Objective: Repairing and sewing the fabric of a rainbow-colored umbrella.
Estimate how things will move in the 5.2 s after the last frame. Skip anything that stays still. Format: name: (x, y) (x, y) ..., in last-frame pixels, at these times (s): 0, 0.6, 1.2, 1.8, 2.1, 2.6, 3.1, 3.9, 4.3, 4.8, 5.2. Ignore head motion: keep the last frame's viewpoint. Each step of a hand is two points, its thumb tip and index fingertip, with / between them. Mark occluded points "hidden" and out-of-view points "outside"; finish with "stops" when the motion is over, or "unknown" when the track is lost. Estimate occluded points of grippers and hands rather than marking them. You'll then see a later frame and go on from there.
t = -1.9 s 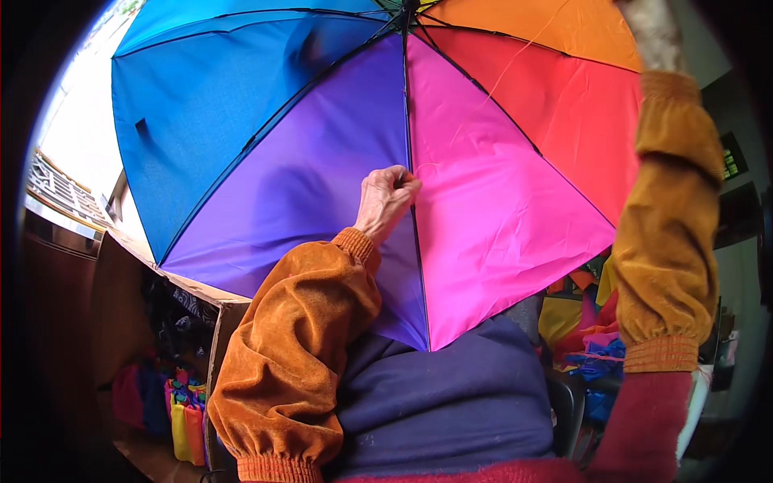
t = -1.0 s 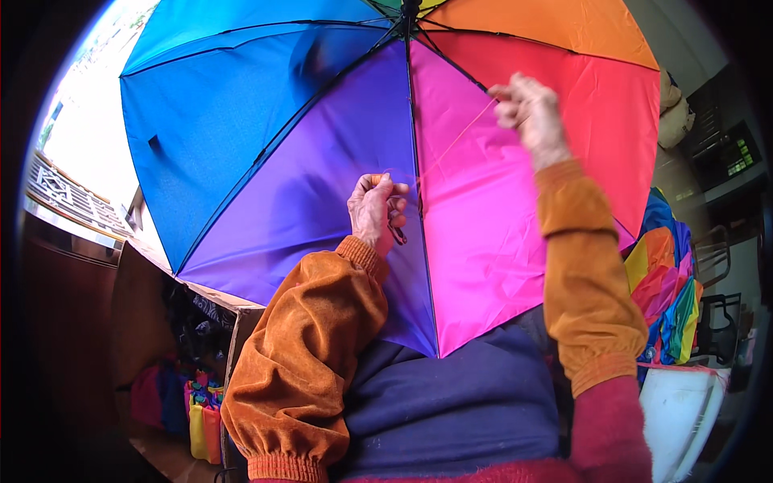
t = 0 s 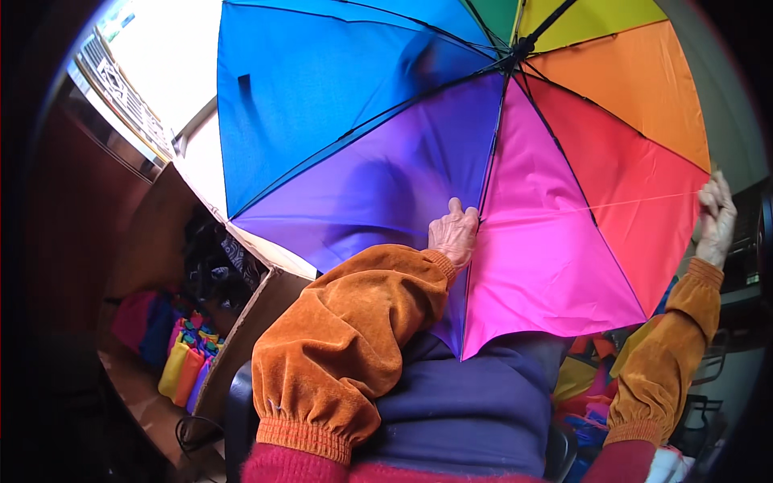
rainbow-colored umbrella: (471, 133) (473, 147) (473, 147) (473, 147) (473, 148) (473, 146) (475, 146) (466, 148) (466, 148) (466, 148) (481, 118)
small black thread snips: hidden (446, 193) (441, 195) (447, 205) (448, 214) (449, 213) (449, 218) (442, 220) (446, 221) (439, 197) (335, 117)
sewing needle with pink thread: (664, 197) (501, 190) (483, 195) (556, 109) (546, 108) (535, 98) (541, 101) (442, 45) (444, 60) (446, 7) (448, 215)
left hand: (467, 227)/(464, 221) (463, 197)/(459, 203) (457, 193)/(453, 202) (459, 219)/(459, 219) (457, 221)/(459, 220) (453, 225)/(457, 224) (455, 217)/(452, 216) (447, 231)/(450, 212) (450, 234)/(455, 216) (456, 201)/(451, 197) (338, 127)/(326, 126)
right hand: (721, 177)/(725, 192) (518, 186)/(516, 189) (478, 195)/(482, 197) (627, 38)/(626, 35) (613, 17)/(609, 14) outside outside/(610, 5) (614, 37)/(611, 51) (579, 59)/(575, 76) (533, 56)/(529, 78) (464, 201)/(466, 210)

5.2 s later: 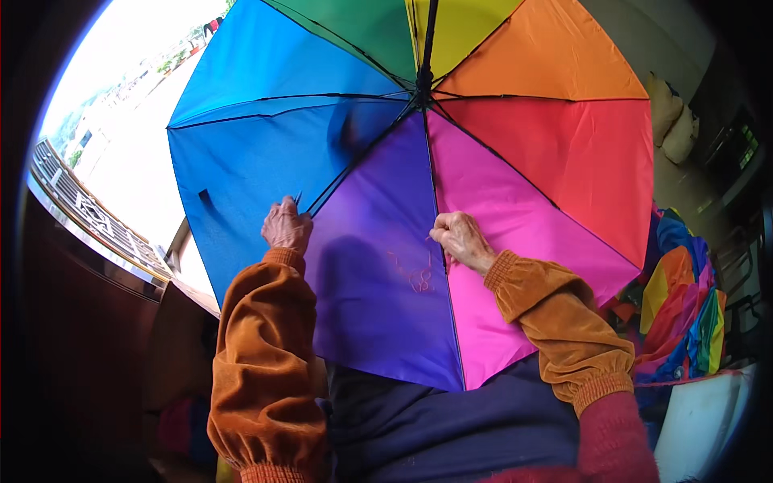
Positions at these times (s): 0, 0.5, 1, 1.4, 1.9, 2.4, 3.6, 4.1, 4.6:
rainbow-colored umbrella: (420, 157) (422, 138) (424, 153) (430, 170) (429, 182) (428, 184) (425, 189) (425, 194) (428, 182)
small black thread snips: (297, 203) (355, 220) (421, 258) (418, 248) (411, 257) (411, 247) stops
sewing needle with pink thread: (423, 256) (489, 185) (595, 187) (497, 216) (475, 236) (473, 235) (461, 238) (459, 241) (486, 218)
left hand: (302, 211)/(292, 213) (365, 234)/(361, 234) (437, 263)/(432, 266) (443, 250)/(436, 253) (426, 248)/(429, 249) (431, 243)/(431, 246) (426, 240)/(424, 245) (432, 244)/(431, 248) (432, 245)/(432, 250)
right hand: (432, 239)/(437, 246) (488, 158)/(496, 159) (611, 163)/(609, 166) (478, 227)/(481, 226) (455, 252)/(456, 254) (439, 251)/(444, 254) (437, 232)/(449, 247) (438, 238)/(448, 252) (514, 200)/(510, 204)

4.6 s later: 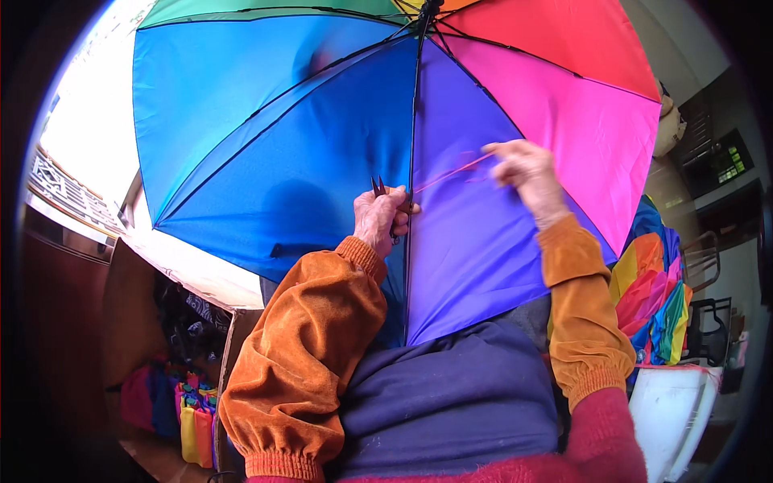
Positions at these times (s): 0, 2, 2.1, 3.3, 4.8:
small black thread snips: (380, 191) (381, 211) (382, 211) (382, 195) (385, 197)
sewing needle with pink thread: (469, 165) (457, 184) (457, 184) (451, 184) (499, 195)
right hand: (502, 151)/(498, 154) (425, 204)/(426, 204) (424, 203)/(425, 204) (416, 181)/(428, 199) (533, 160)/(529, 162)

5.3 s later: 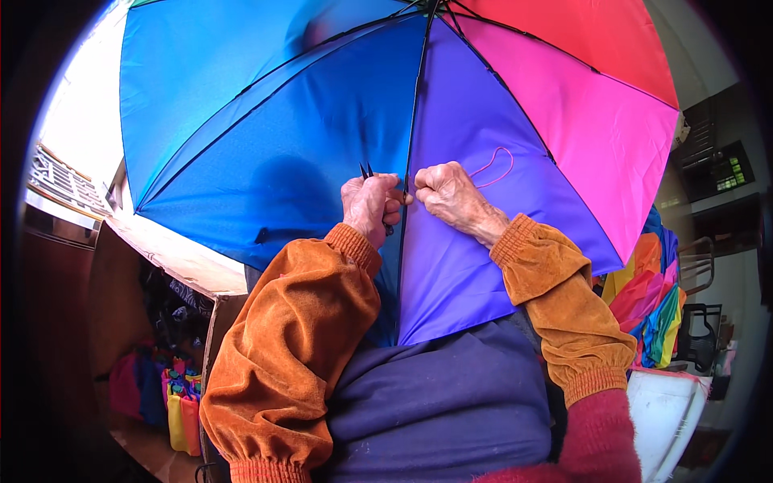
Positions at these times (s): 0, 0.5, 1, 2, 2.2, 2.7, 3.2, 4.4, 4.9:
rainbow-colored umbrella: (408, 111) (419, 95) (417, 85) (416, 92) (416, 92) (414, 91) (456, 32) (434, 42) (415, 98)
small black thread snips: (368, 178) (375, 170) (370, 165) (360, 156) (359, 166) (371, 160) hidden hidden (374, 157)
sewing needle with pink thread: (459, 179) (459, 171) (503, 78) (417, 145) (419, 149) (534, 127) (565, 143) (627, 65) (435, 145)
left hand: (396, 177)/(395, 180) (399, 167)/(397, 174) (416, 177)/(409, 172) (389, 152)/(384, 165) (379, 149)/(379, 162) (391, 164)/(385, 176) (387, 181)/(375, 188) (417, 174)/(410, 173) (395, 153)/(392, 166)
right hand: (430, 189)/(433, 190) (418, 175)/(412, 173) (558, 16)/(552, 29) (403, 170)/(408, 168) (439, 119)/(439, 124) (600, 109)/(599, 124) (612, 124)/(607, 126) (673, 33)/(668, 35) (418, 172)/(426, 177)

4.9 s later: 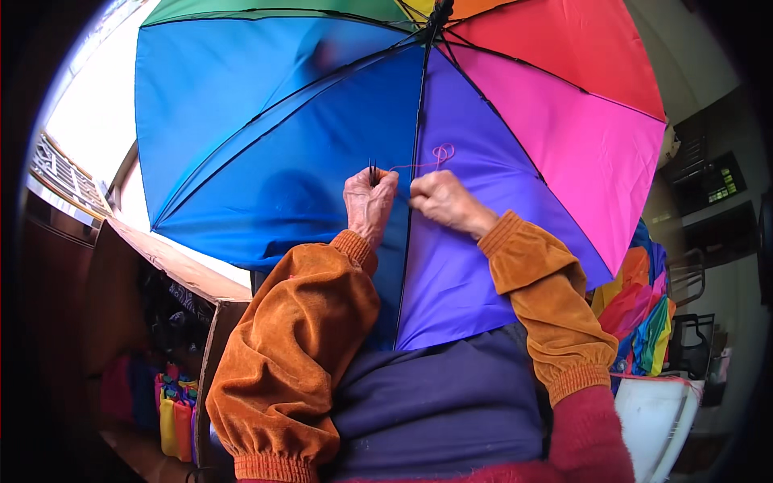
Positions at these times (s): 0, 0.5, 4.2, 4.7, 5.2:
rainbow-colored umbrella: (411, 123) (411, 123) (411, 123) (411, 123) (414, 86)
small black thread snips: (373, 176) (371, 178) (383, 197) (346, 182) (246, 127)
sewing needle with pink thread: (429, 165) (423, 164) hidden (454, 159) (405, 118)
left hand: (392, 173)/(389, 185) (392, 177)/(388, 188) (387, 205)/(382, 196) (360, 179)/(346, 188) (251, 135)/(242, 132)

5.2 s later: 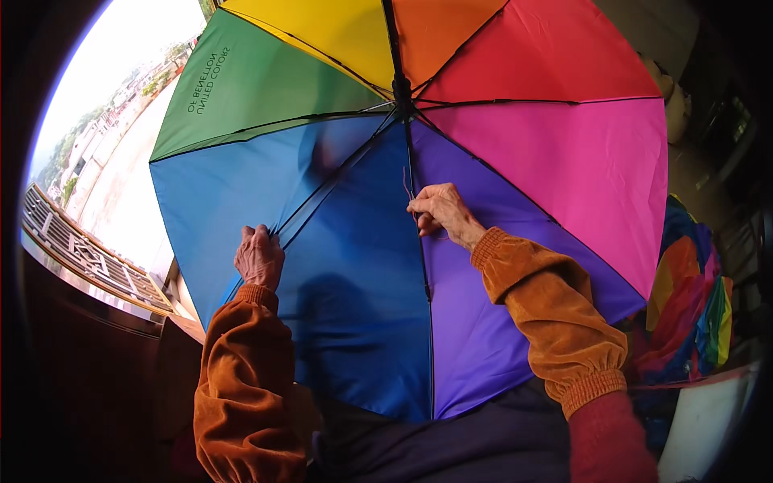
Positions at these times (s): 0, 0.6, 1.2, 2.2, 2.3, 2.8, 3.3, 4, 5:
rainbow-colored umbrella: (408, 163) (401, 168) (398, 174) (403, 174) (402, 175) (403, 177) (405, 179) (406, 181) (403, 163)
small black thread snips: (273, 233) (392, 188) (392, 196) (396, 193) (398, 192) (401, 193) (405, 191) (408, 187) (394, 192)
sewing needle with pink thread: (411, 196) (550, 152) (459, 197) (449, 201) (448, 201) (449, 201) (450, 201) (450, 202) (452, 186)
left hand: (279, 240)/(270, 238) (411, 190)/(411, 195) (410, 196)/(413, 197) (410, 188)/(410, 193) (412, 188)/(413, 194) (416, 191)/(416, 196) stops
right hand: (414, 205)/(417, 211) (548, 156)/(547, 163) (441, 199)/(441, 201) (432, 211)/(442, 217) (431, 211)/(445, 218) unknown

